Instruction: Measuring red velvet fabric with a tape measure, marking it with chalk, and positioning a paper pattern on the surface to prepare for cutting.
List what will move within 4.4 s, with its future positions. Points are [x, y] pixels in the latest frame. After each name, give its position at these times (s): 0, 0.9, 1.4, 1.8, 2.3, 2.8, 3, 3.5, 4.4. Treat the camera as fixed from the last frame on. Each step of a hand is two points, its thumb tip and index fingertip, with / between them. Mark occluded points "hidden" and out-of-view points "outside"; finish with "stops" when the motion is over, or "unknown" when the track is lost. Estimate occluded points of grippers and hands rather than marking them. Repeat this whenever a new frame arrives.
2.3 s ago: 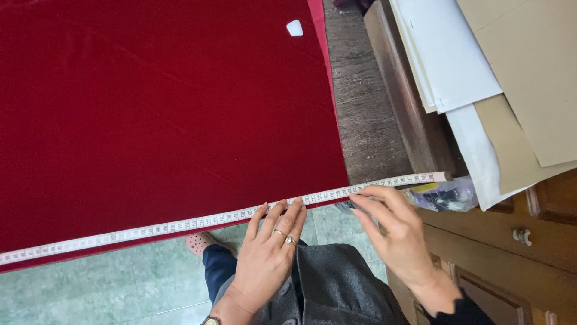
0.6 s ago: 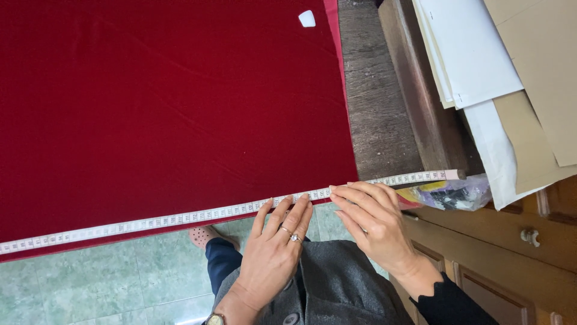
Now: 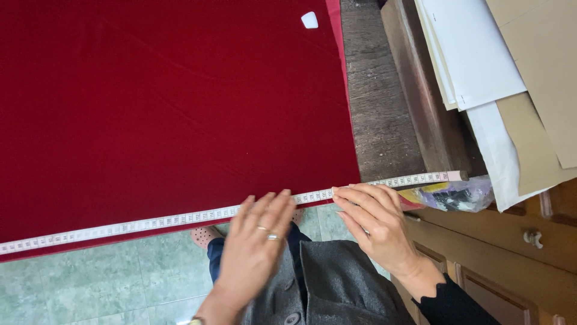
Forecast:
white and yellow tape measure: [221, 213] [211, 214] [209, 214] [206, 216] [206, 215] [206, 216] [204, 217] [102, 236] [45, 250]
left hand: [274, 227]/[294, 200] [239, 237]/[242, 212] [239, 237]/[243, 211] [239, 237]/[243, 212] [240, 236]/[243, 213] [240, 236]/[243, 213] [239, 239]/[243, 214] [187, 244]/[185, 217] [59, 267]/[41, 242]
right hand: [339, 209]/[332, 197] [338, 212]/[332, 200] [335, 214]/[330, 200] [334, 213]/[330, 200] [348, 207]/[332, 194] stops

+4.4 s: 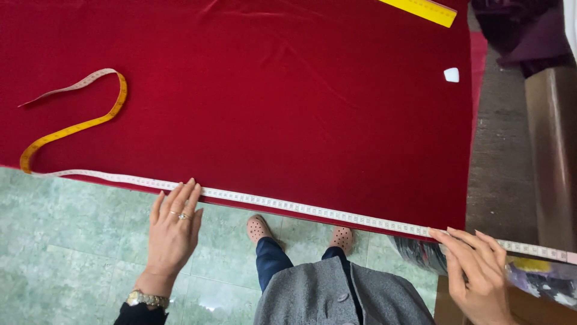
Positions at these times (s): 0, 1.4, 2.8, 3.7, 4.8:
white and yellow tape measure: [207, 192] [132, 180] [90, 173] [92, 173] [82, 171]
left hand: [200, 208]/[199, 186] [188, 219]/[183, 194] [37, 143]/[41, 136] outside outside
right hand: [450, 247]/[437, 234] [125, 208]/[123, 190] [117, 197]/[109, 183] [127, 199]/[112, 187] [138, 200]/[122, 187]

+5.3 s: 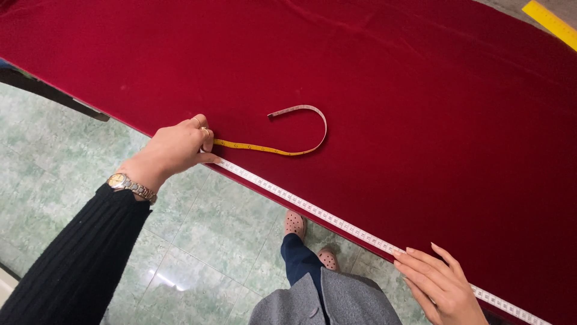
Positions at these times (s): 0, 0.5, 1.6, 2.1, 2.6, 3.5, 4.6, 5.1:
white and yellow tape measure: [338, 222] [328, 220] hidden [340, 228] [315, 209] [199, 149] [174, 136] [127, 111]
white tailor's chalk: hidden hidden outside hidden hidden [230, 176] stops
right hand: [404, 281]/[395, 264] [388, 249]/[379, 234] outside unknown

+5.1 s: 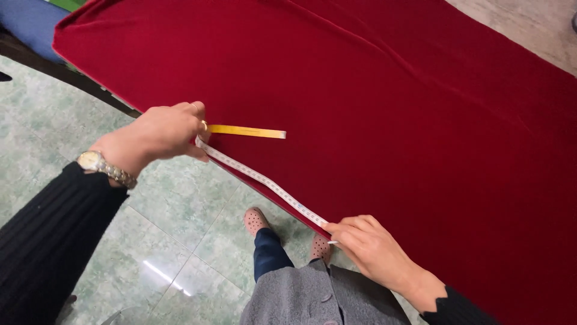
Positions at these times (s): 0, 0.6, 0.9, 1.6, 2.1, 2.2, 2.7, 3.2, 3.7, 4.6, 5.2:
white and yellow tape measure: [266, 181] [228, 166] [214, 155] [216, 150] [210, 147] [208, 144] [235, 165] outside outside outside outside
white tailor's chalk: [333, 242] [331, 244] [334, 245] [347, 250] hidden hidden hidden [558, 309] outside outside outside
left hand: [205, 162]/[204, 146] [172, 137]/[162, 129] [152, 118]/[142, 112] [143, 102]/[130, 102] [142, 104]/[127, 85] [142, 100]/[142, 88] [156, 133]/[161, 129] [231, 163]/[230, 139] [374, 302]/[390, 291] outside outside
right hand: [336, 244]/[331, 240] [337, 246]/[330, 244] [338, 250]/[330, 245] [348, 249]/[348, 250] [348, 239]/[348, 249] [347, 240]/[351, 253] [347, 246]/[329, 232] [556, 313]/[553, 302] outside outside outside

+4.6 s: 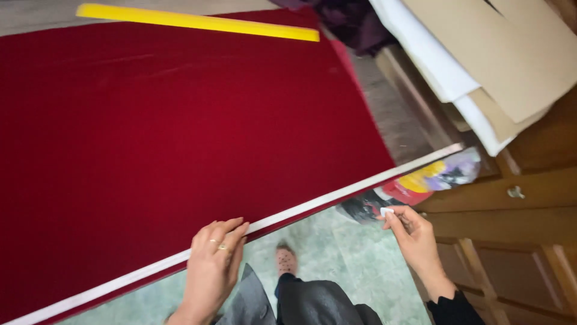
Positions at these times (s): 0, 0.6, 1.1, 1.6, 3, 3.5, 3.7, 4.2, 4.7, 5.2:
white and yellow tape measure: [180, 258] [288, 212] [334, 198] [337, 198] [340, 197] [336, 198] [326, 201] [354, 190] stops
white tailor's chalk: [387, 212] [418, 185] [444, 171] [438, 161] [437, 161] [447, 170] [445, 166] [422, 181] [416, 180] [416, 180]
left hand: [243, 239]/[247, 225] [337, 202]/[340, 190] [344, 205]/[335, 189] [347, 202]/[342, 190] [350, 200]/[344, 189] [342, 198]/[334, 184] [315, 198]/[310, 187] [362, 198]/[367, 184] stops
right hand: [389, 214]/[384, 216] [420, 187]/[412, 183] [445, 172]/[441, 170] [439, 162]/[437, 159] [439, 161]/[438, 160] [449, 170]/[449, 170] [446, 167]/[446, 166] [423, 182]/[417, 182] [417, 180]/[411, 178] [416, 180]/[410, 179]

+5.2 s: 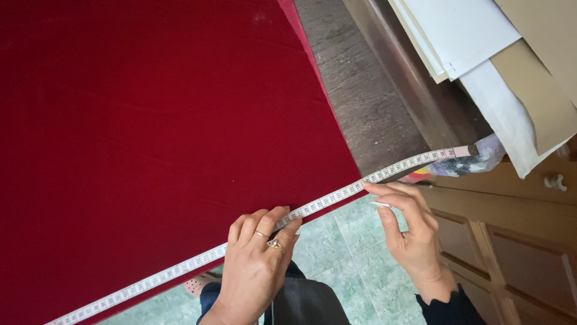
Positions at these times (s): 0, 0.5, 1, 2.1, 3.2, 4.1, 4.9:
white and yellow tape measure: [284, 221] outside stops
white tailor's chalk: [381, 204] [381, 199] outside outside outside outside outside
left hand: [296, 232]/[299, 217] [241, 269]/[244, 262] outside outside outside outside outside
right hand: [381, 206]/[374, 201] [382, 197]/[375, 198] outside outside outside outside outside

